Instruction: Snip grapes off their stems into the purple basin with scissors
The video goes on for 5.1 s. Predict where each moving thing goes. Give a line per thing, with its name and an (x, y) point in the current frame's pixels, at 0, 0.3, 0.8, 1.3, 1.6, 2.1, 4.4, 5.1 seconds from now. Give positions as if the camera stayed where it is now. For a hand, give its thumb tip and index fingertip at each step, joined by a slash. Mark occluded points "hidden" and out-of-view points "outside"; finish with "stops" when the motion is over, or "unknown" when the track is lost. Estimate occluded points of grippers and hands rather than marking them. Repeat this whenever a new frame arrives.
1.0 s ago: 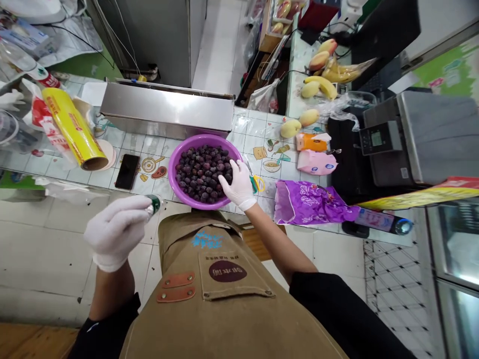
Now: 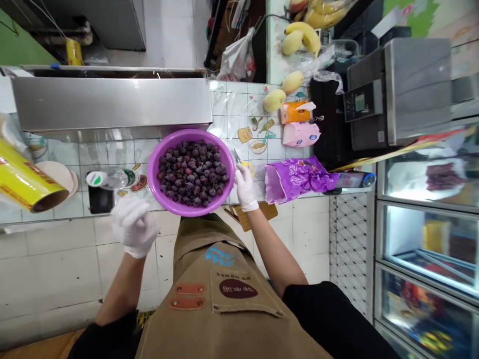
purple basin of dark grapes: (192, 173) (191, 173) (228, 215) (344, 353) outside outside outside outside
left hand: (142, 203)/(140, 205) (156, 184)/(153, 176) (190, 209)/(183, 189) (320, 307)/(312, 276) (388, 329)/(376, 299) outside/(475, 267) outside outside
right hand: (235, 168)/(235, 162) (225, 165)/(221, 155) (263, 231)/(268, 211) outside outside outside unknown

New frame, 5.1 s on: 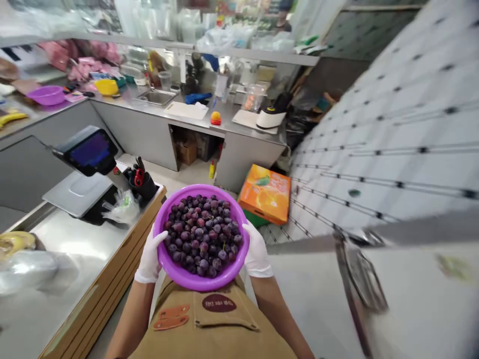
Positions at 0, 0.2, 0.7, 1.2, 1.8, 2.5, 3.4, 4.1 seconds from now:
purple basin of dark grapes: (201, 236) (201, 178) (176, 120) (128, 103) (75, 92) (45, 95) (54, 86) (54, 86)
purple basin with a few green grapes: (47, 96) (47, 96) (47, 96) (47, 96) (47, 96) (67, 96) (50, 82) (67, 108)
left hand: (168, 229)/(165, 216) (171, 184)/(166, 179) (160, 126)/(158, 127) (119, 119)/(116, 126) (73, 114)/(74, 119) (45, 110)/(44, 117) (51, 101)/(53, 107) (82, 84)/(86, 100)
right hand: (239, 221)/(235, 214) (229, 167)/(225, 164) (192, 111)/(191, 112) unknown

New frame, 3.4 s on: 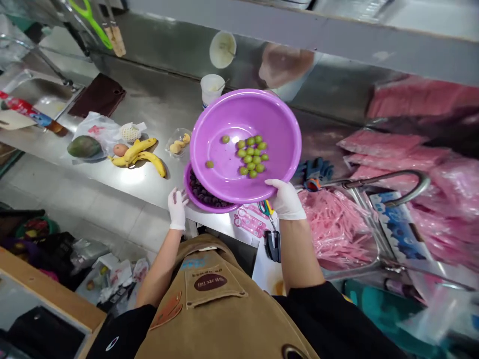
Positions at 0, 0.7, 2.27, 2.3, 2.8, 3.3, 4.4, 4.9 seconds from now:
purple basin with a few green grapes: (245, 147) outside hidden hidden hidden hidden outside outside
left hand: (177, 190)/(176, 189) outside unknown
right hand: (259, 180)/(263, 174) outside/(40, 356) unknown

